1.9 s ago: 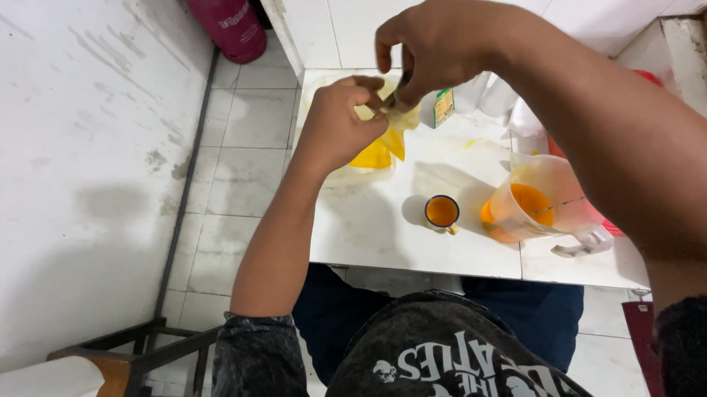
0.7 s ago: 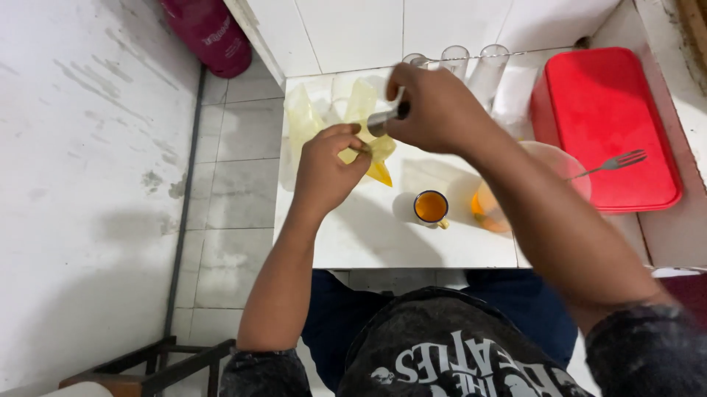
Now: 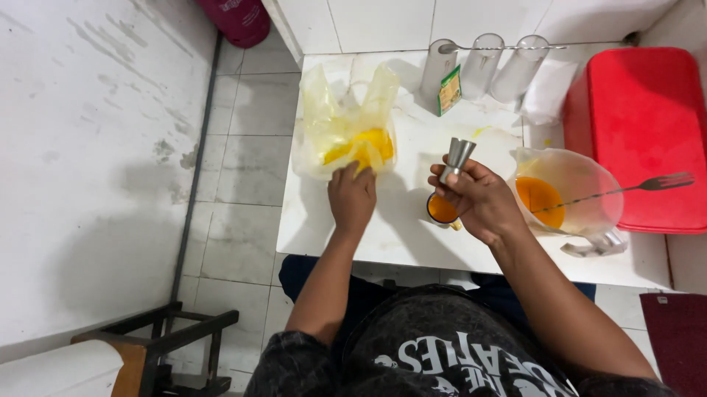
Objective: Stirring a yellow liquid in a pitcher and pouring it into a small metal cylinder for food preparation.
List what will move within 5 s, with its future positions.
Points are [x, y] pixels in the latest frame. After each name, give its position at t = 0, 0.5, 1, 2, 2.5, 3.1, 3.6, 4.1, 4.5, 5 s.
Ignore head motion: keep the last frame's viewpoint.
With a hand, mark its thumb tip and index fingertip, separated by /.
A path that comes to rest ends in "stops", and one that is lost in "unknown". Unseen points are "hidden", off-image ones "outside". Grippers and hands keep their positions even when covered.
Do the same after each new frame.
small steel jigger: [455, 161] [442, 168] [410, 197] [388, 190] [392, 186] [392, 186] [403, 184] [384, 191] stops
yellow enamel mug with blue rim: [442, 211] [442, 211] [442, 211] [442, 211] [442, 211] [442, 211] [442, 211] [438, 207] [448, 190] [462, 186]
left hand: [372, 175]/[369, 171] [391, 191]/[363, 168] [369, 196]/[362, 171] [389, 213]/[383, 191] [400, 211]/[379, 187] [410, 204]/[379, 183] [413, 191]/[396, 179] [394, 227]/[370, 208] [398, 220]/[388, 214] [571, 267]/[561, 202]
right hand: [447, 179]/[446, 162] [423, 196]/[433, 167] [402, 212]/[399, 190] [383, 197]/[406, 183] [405, 195]/[412, 170] [419, 199]/[409, 163] [411, 195]/[412, 162] [436, 226]/[435, 186] [432, 210]/[459, 166] [641, 215]/outside

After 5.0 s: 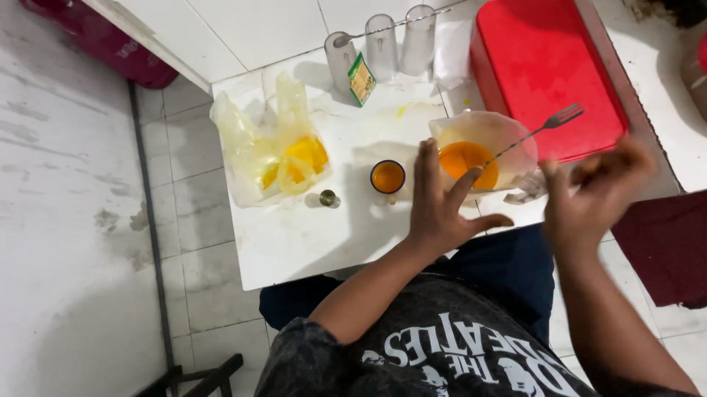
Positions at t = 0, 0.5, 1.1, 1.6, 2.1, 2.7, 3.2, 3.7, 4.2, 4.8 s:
long bar spoon with fork end: [528, 136] [494, 170] [507, 135] [510, 134] [515, 139] [492, 129] [490, 126] [490, 140] [498, 139] [483, 126]
translucent plastic pitcher: [481, 154] [469, 156] [472, 154] [475, 152] [479, 149] [472, 154] [467, 153] stops
left hand: [509, 224]/[479, 167] [474, 203]/[462, 130] [511, 203]/[502, 135] [509, 195]/[478, 138] [510, 191]/[484, 115] [503, 195]/[487, 110] [497, 187]/[475, 105] [495, 184]/[476, 103] [493, 183]/[476, 103] [499, 189]/[475, 106]
right hand: [552, 157]/[612, 144] [487, 171]/[488, 164] [500, 126]/[504, 127] [503, 129]/[514, 143] [509, 129]/[514, 134] [479, 128]/[476, 123] [478, 119]/[475, 130] [482, 140]/[481, 145] [479, 140]/[479, 144] [475, 125]/[468, 125]

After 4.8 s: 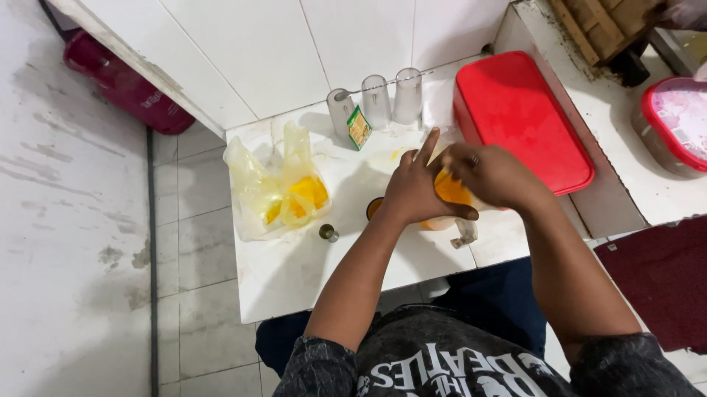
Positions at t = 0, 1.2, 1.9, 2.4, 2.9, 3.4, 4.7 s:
long bar spoon with fork end: [462, 165] [464, 174] [468, 185] [467, 165] [459, 161] [473, 176] [463, 170]
right hand: [454, 165]/[449, 165] [459, 174]/[455, 181] [460, 188]/[459, 193] [459, 162]/[461, 162] [444, 155]/[448, 168] [469, 174]/[466, 172] [451, 168]/[449, 175]

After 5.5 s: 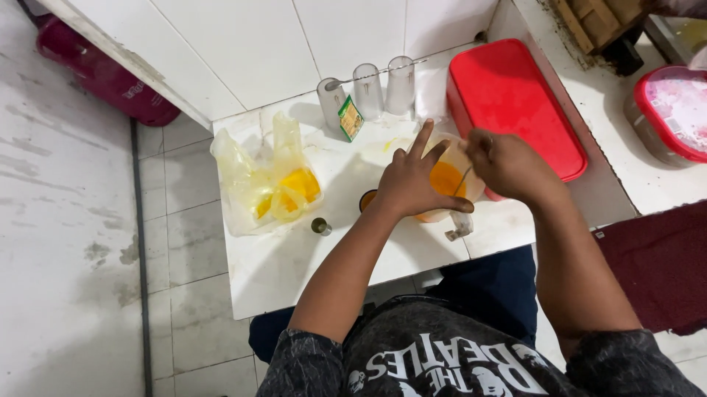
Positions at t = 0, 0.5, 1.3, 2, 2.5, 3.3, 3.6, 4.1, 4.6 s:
long bar spoon with fork end: [466, 174] [455, 153] [448, 154] [473, 181] [470, 161] [453, 168] [450, 170] [468, 171] [474, 180]
right hand: [472, 153]/[472, 156] [449, 154]/[447, 153] [448, 153]/[447, 155] [471, 170]/[473, 175] [466, 154]/[467, 157] [447, 171]/[438, 161] [440, 170]/[433, 165] [473, 152]/[463, 140] [480, 166]/[466, 159]

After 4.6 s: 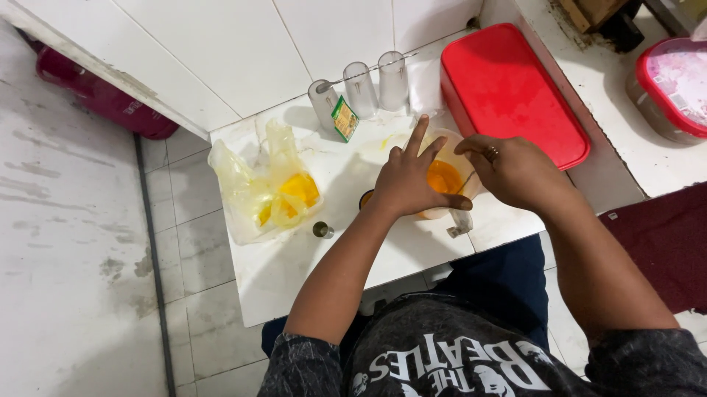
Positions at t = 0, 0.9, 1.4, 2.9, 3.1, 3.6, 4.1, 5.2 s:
long bar spoon with fork end: [472, 173] [454, 163] [449, 167] [431, 195] [420, 187] [454, 188] [475, 192] [459, 205]
translucent plastic pitcher: [444, 174] [449, 177] [451, 175] [385, 200] stops
yellow translucent plastic bag: [265, 182] [265, 182] [265, 182] [265, 182] [265, 182] [261, 186] [258, 189] [255, 194]
left hand: [471, 208]/[442, 139] [470, 211]/[446, 140] [475, 211]/[449, 140] [271, 287]/[261, 284] [258, 262]/[254, 246] [266, 221]/[269, 210] [242, 218]/[245, 206] [335, 248]/[308, 239]
right hand: [476, 159]/[462, 153] [438, 163]/[424, 155] [434, 159]/[423, 156] [463, 172]/[456, 173] [448, 163]/[448, 171] [467, 167]/[465, 168] [482, 167]/[483, 169] [518, 203]/[573, 200]

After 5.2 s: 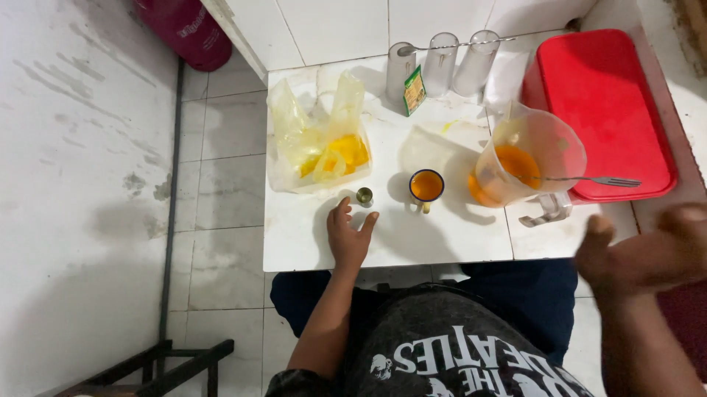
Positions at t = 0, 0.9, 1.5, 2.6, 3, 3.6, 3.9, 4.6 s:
small steel jigger: [365, 197] [393, 205] [410, 206] [409, 191] [398, 161] [419, 166] [431, 166] [456, 230]
yellow enamel mug with blue rim: [426, 187] [433, 193] [435, 180] [402, 111] [370, 87] [403, 92] [421, 90] [453, 115]
left hand: [374, 215]/[348, 199] [400, 210]/[388, 201] [412, 213]/[404, 203] [418, 210]/[407, 185] [411, 190]/[346, 136] [448, 196]/[485, 204] [495, 230]/[480, 211] [502, 284]/[445, 290]
right hand: [600, 213]/[660, 224] [436, 213]/[438, 215] [437, 196]/[429, 204] [427, 127]/[423, 148] [407, 87]/[407, 114] [444, 92]/[452, 129] [465, 95]/[467, 132] [528, 123]/[508, 157]

